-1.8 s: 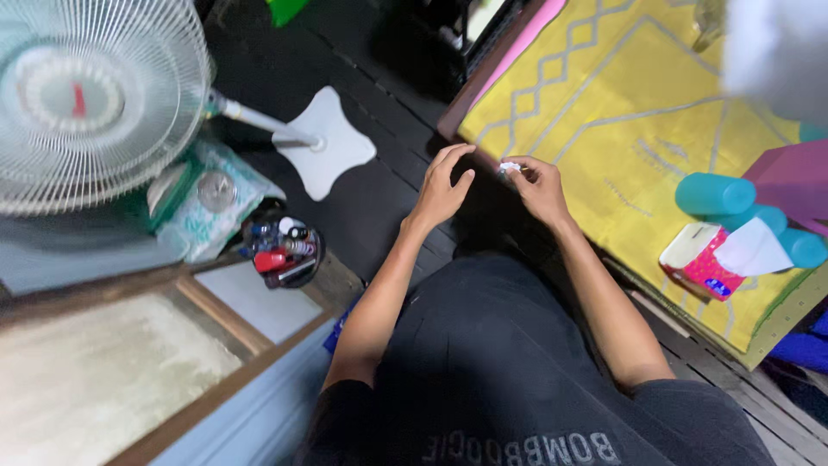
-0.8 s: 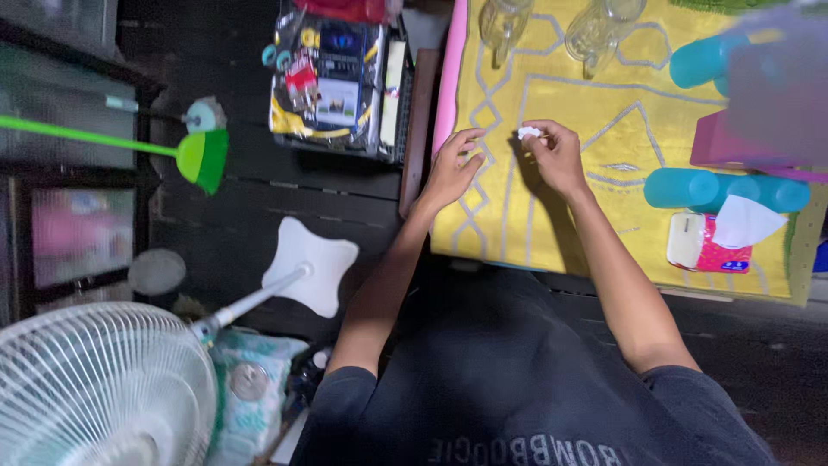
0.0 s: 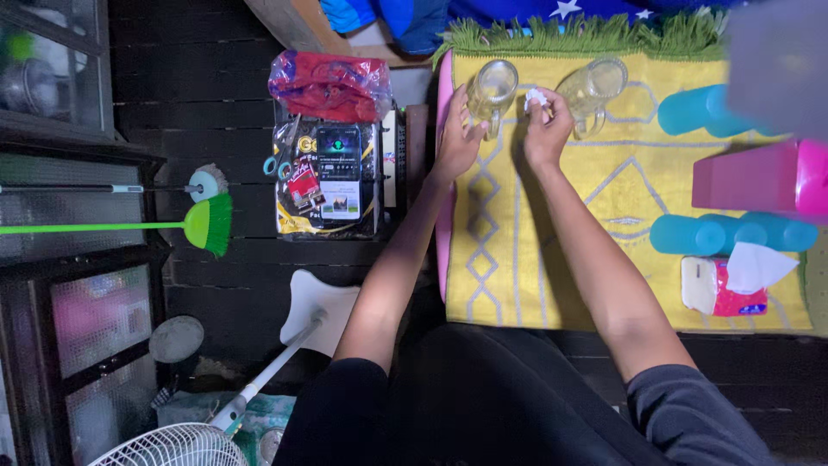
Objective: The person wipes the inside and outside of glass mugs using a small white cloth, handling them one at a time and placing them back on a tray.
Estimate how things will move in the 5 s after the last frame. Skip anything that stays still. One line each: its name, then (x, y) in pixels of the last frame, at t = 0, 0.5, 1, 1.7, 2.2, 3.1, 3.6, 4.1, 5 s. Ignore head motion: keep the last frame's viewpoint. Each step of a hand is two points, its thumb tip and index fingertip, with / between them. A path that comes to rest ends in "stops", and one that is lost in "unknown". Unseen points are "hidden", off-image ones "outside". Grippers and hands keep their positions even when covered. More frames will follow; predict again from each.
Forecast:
clear glass mug: (490, 92) (496, 108) (503, 196) (510, 232) (519, 242) (546, 251) (536, 247) (531, 245) (524, 238)
small white cloth: (536, 98) (527, 109) (534, 198) (534, 258) (549, 283) (599, 262) (591, 251) (581, 230) (574, 270)
left hand: (485, 125)/(461, 85) (498, 127)/(472, 81) (507, 216)/(491, 172) (499, 236)/(511, 211) (516, 234)/(528, 218) (575, 256)/(575, 233) (557, 245)/(563, 229) (545, 241)/(556, 228) (528, 238)/(548, 231)
right hand: (534, 99)/(537, 93) (522, 110)/(522, 103) (530, 202)/(531, 191) (532, 267)/(534, 255) (549, 290)/(553, 276) (607, 273)/(608, 258) (594, 260)/(596, 246) (581, 236)/(584, 223) (572, 276)/(574, 268)

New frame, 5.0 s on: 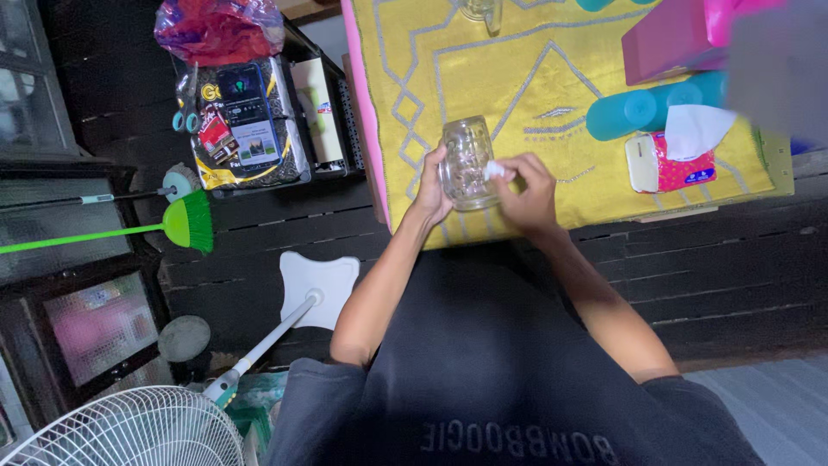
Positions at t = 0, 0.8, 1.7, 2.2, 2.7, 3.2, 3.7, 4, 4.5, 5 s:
clear glass mug: (468, 163) (469, 172) (439, 190) (439, 172) (432, 159) (438, 153) (441, 157) (463, 176) (445, 175) (441, 175)
small white cloth: (495, 170) (497, 151) (462, 189) (437, 198) (457, 189) (470, 177) (472, 171) (497, 161) (463, 167) (441, 201)
left hand: (442, 145)/(471, 140) (432, 155)/(468, 148) (433, 182)/(446, 160) (433, 167)/(443, 145) (415, 147)/(439, 139) (420, 143)/(445, 138) (423, 144)/(449, 141) (454, 168)/(456, 140) (426, 150)/(444, 145) (419, 152)/(444, 155)
right hand: (495, 176)/(495, 167) (496, 154)/(493, 151) (461, 192)/(465, 184) (446, 207)/(445, 194) (458, 194)/(464, 188) (468, 187)/(470, 181) (468, 181)/(469, 174) (491, 165)/(488, 157) (469, 172)/(468, 160) (452, 206)/(447, 195)

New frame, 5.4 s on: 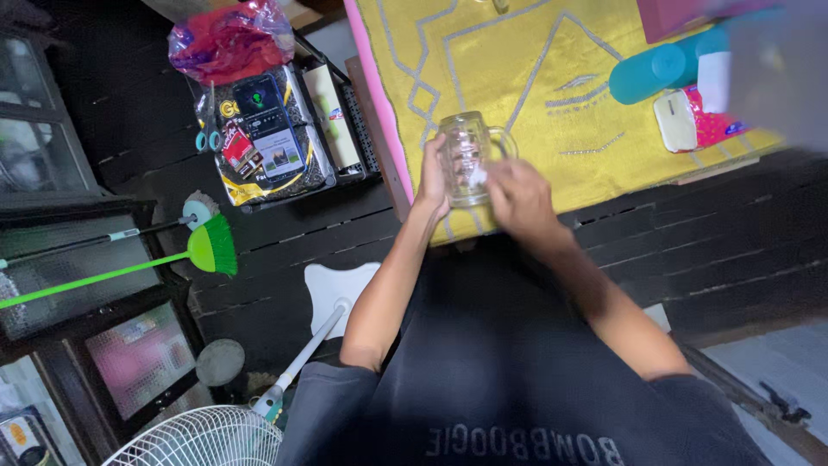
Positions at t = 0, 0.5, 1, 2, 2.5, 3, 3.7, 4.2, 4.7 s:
clear glass mug: (466, 159) (463, 161) (461, 162) (449, 151) (445, 146) (457, 152) (468, 170) (468, 155) (476, 166)
small white cloth: (477, 176) (477, 155) (472, 151) (491, 137) (486, 152) (500, 145) (454, 144) (451, 165) hidden
left hand: (441, 133)/(473, 139) (433, 139)/(465, 139) (429, 138)/(464, 137) (418, 128)/(444, 121) (411, 128)/(443, 125) (449, 145)/(444, 125) (445, 152)/(471, 156) (443, 148)/(472, 149) (455, 152)/(476, 144)
right hand: (491, 181)/(483, 167) (492, 159)/(483, 145) (487, 155)/(477, 145) (502, 139)/(498, 130) (497, 157)/(490, 145) (505, 150)/(499, 138) (466, 148)/(463, 136) (465, 173)/(460, 164) (486, 142)/(482, 133)

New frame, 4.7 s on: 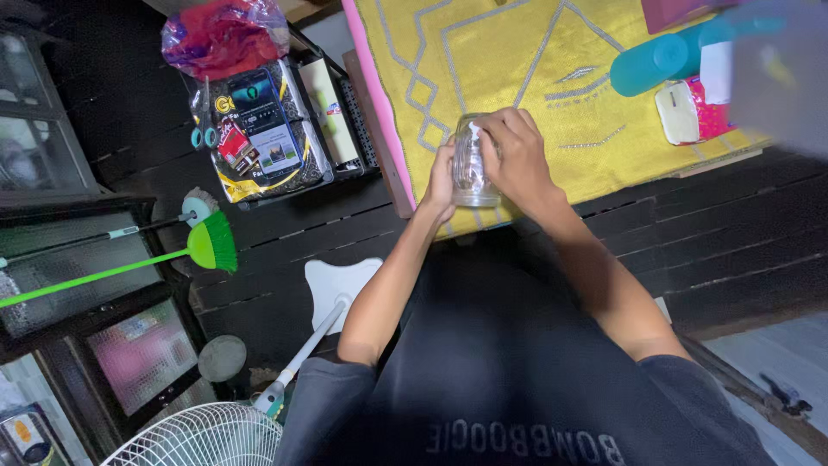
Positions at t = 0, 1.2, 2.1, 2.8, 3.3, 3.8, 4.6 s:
clear glass mug: (476, 160) (459, 143) (482, 148) (469, 138) (469, 139) (483, 154) (488, 160)
small white cloth: hidden (488, 146) (514, 125) (487, 158) (488, 158) (495, 125) (502, 132)
left hand: (455, 147)/(476, 139) (430, 133)/(459, 130) (463, 144)/(475, 129) (449, 137)/(456, 124) (464, 149)/(456, 126) (489, 185)/(471, 122) (494, 192)/(479, 131)
right hand: (486, 136)/(482, 127) (495, 153)/(493, 144) (515, 132)/(515, 125) (497, 167)/(496, 155) (501, 165)/(498, 156) (501, 131)/(498, 122) (507, 137)/(505, 130)

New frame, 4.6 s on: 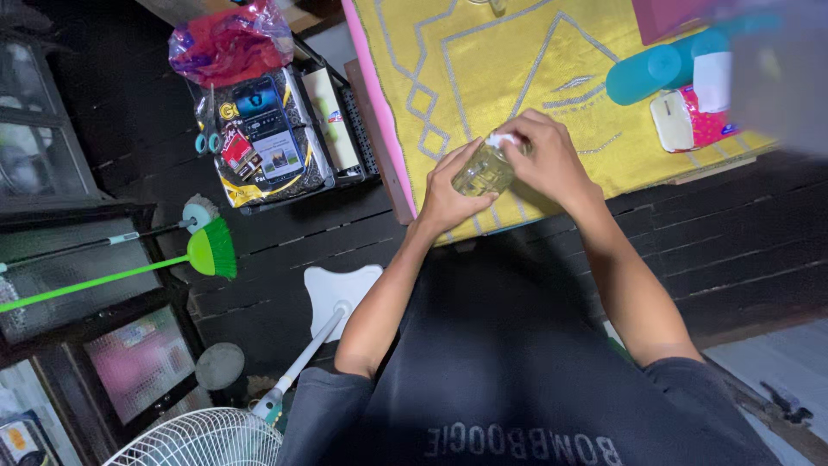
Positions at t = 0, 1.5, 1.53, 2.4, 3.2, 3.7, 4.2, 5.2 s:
clear glass mug: (486, 166) (456, 142) (456, 141) (456, 141) (456, 139) (453, 141) (446, 139) (536, 170)
small white cloth: (501, 138) (463, 168) (463, 168) (465, 170) hidden hidden (509, 168) (562, 177)
left hand: (493, 197)/(478, 137) (455, 148)/(444, 140) (454, 147)/(444, 140) (453, 143)/(442, 140) (451, 142)/(443, 137) (450, 144)/(437, 139) (444, 145)/(432, 133) (531, 193)/(531, 140)
right hand: (505, 143)/(503, 136) (466, 175)/(463, 172) (467, 177)/(464, 174) (469, 180)/(469, 175) (470, 178)/(468, 171) (468, 183)/(469, 178) (517, 163)/(505, 160) (563, 184)/(556, 167)

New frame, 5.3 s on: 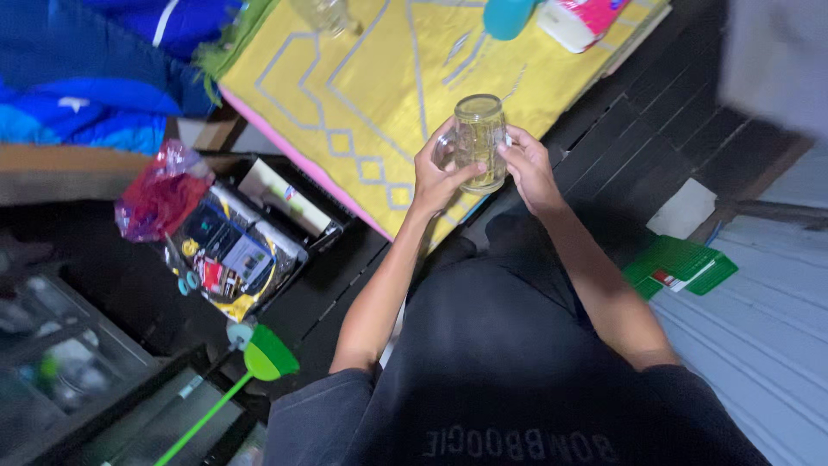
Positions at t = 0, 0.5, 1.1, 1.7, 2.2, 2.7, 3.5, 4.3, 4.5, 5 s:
clear glass mug: (480, 142) (622, 98) (767, 43) outside outside outside outside outside outside outside
small white cloth: (508, 138) (653, 105) (788, 63) outside outside outside hidden outside outside outside
left hand: (484, 167)/(461, 116) (633, 122)/(611, 64) (756, 78)/outside outside outside outside outside outside outside outside
right hand: (503, 146)/(494, 129) (638, 112)/(647, 88) (766, 67)/(783, 41) outside outside outside outside outside outside outside

